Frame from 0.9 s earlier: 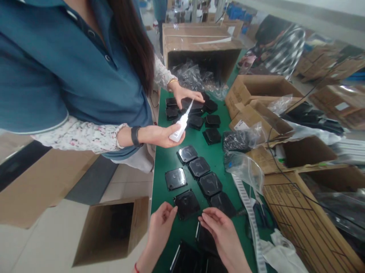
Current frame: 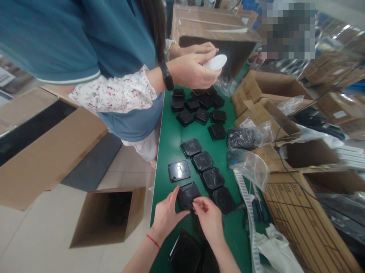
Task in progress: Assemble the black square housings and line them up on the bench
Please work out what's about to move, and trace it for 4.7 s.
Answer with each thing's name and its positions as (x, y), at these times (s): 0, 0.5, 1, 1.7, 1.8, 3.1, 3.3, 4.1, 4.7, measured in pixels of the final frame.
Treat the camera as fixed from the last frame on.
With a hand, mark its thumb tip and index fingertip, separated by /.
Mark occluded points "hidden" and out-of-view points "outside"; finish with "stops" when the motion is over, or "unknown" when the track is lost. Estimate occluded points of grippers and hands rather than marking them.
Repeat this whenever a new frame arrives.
right hand: (195, 202)/(194, 202) (193, 203)/(191, 203) (192, 203)/(189, 205) (188, 207)/(184, 209) (188, 208)/(184, 209) (188, 209)/(186, 211) (188, 209)/(185, 209) (190, 206)/(188, 212) (191, 206)/(186, 211)

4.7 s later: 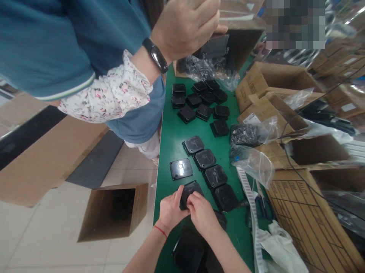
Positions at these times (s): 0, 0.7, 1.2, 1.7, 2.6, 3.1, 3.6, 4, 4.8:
left hand: (184, 204)/(183, 186) (186, 204)/(183, 186) (178, 197)/(184, 214) (209, 217)/(212, 232) (214, 236)/(214, 206) (211, 233)/(214, 207) stops
right hand: (193, 204)/(188, 209) (194, 204)/(190, 210) (197, 225)/(192, 223) (203, 248)/(199, 250) (231, 233)/(228, 233) (226, 233)/(222, 237) (222, 235)/(217, 236) stops

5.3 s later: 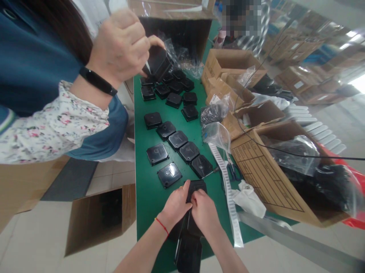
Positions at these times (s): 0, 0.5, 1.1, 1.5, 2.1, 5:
green-handled screwdriver: (216, 171) (216, 171) (216, 171) (216, 171) (216, 171) (192, 140)
left hand: (186, 202)/(189, 182) (186, 202)/(189, 181) (191, 201)/(187, 189) (190, 202)/(195, 214) (191, 231)/(198, 210) (142, 166)/(141, 167)
right hand: (197, 199)/(191, 203) (197, 199)/(191, 201) (199, 200)/(198, 202) (188, 224)/(180, 219) (221, 229)/(217, 228) (196, 124)/(197, 141)

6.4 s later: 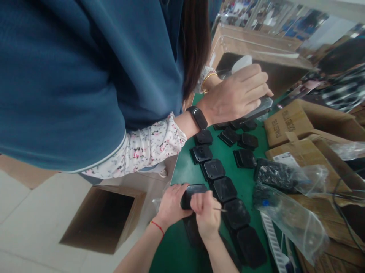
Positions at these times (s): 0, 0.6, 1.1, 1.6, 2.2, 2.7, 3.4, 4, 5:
green-handled screwdriver: (206, 207) (204, 201) (217, 203) (244, 177) (227, 168) (226, 168) (226, 168) (224, 164) (255, 185)
left hand: (189, 209)/(188, 187) (189, 210)/(189, 187) (190, 207)/(188, 186) (191, 207)/(188, 184) (192, 208)/(188, 184) (192, 207)/(188, 186) (192, 208)/(188, 184) (191, 208)/(188, 185) (195, 196)/(189, 178)
right hand: (209, 191)/(204, 214) (207, 188)/(202, 210) (227, 188)/(219, 209) (252, 163)/(241, 182) (233, 156)/(227, 173) unknown

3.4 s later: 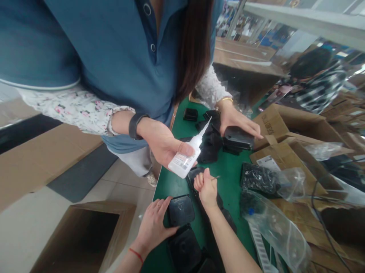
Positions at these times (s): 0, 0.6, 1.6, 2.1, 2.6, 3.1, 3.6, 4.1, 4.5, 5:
green-handled screwdriver: (205, 181) (203, 177) (235, 198) (243, 210) (224, 211) (232, 209) (229, 209) (225, 205) (234, 207) (221, 210)
left hand: (175, 226)/(170, 200) (174, 226)/(171, 200) (176, 214)/(170, 193) (197, 185)/(190, 172) (209, 213)/(207, 192) (207, 214)/(206, 190) (207, 214)/(206, 191) (207, 214)/(206, 191) (207, 214)/(206, 191) (206, 209)/(206, 191)
right hand: (209, 168)/(206, 187) (206, 165)/(204, 184) (244, 180)/(237, 202) (248, 192)/(241, 216) (223, 197)/(217, 217) (229, 193)/(223, 215) (232, 195)/(225, 217) (232, 192)/(224, 213) (235, 192)/(226, 214) (218, 196)/(214, 216)

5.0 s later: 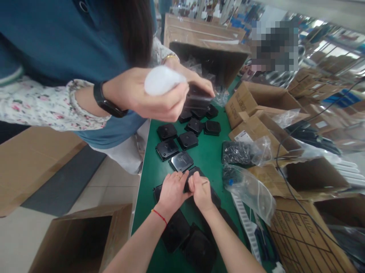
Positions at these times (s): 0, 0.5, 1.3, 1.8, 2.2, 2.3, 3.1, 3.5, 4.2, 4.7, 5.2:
green-handled screwdriver: (198, 184) (204, 175) (224, 208) (227, 210) (230, 212) (234, 215) (223, 210) (218, 207) (222, 213) (246, 220) (286, 257)
left hand: (189, 189)/(188, 172) (190, 190)/(188, 172) (205, 216)/(206, 190) (205, 215)/(206, 190) (205, 216)/(206, 190) (206, 216)/(206, 190) (206, 216)/(206, 190) (205, 215)/(206, 191) (204, 210)/(206, 190) (204, 216)/(207, 190) (221, 240)/(233, 215)
right hand: (194, 172)/(193, 191) (209, 165)/(204, 185) (228, 195)/(223, 218) (229, 195)/(224, 218) (232, 199)/(226, 222) (232, 199)/(225, 221) (229, 197)/(224, 220) (222, 193)/(219, 216) (218, 197)/(214, 217) (259, 204)/(248, 227) (294, 240)/(277, 263)

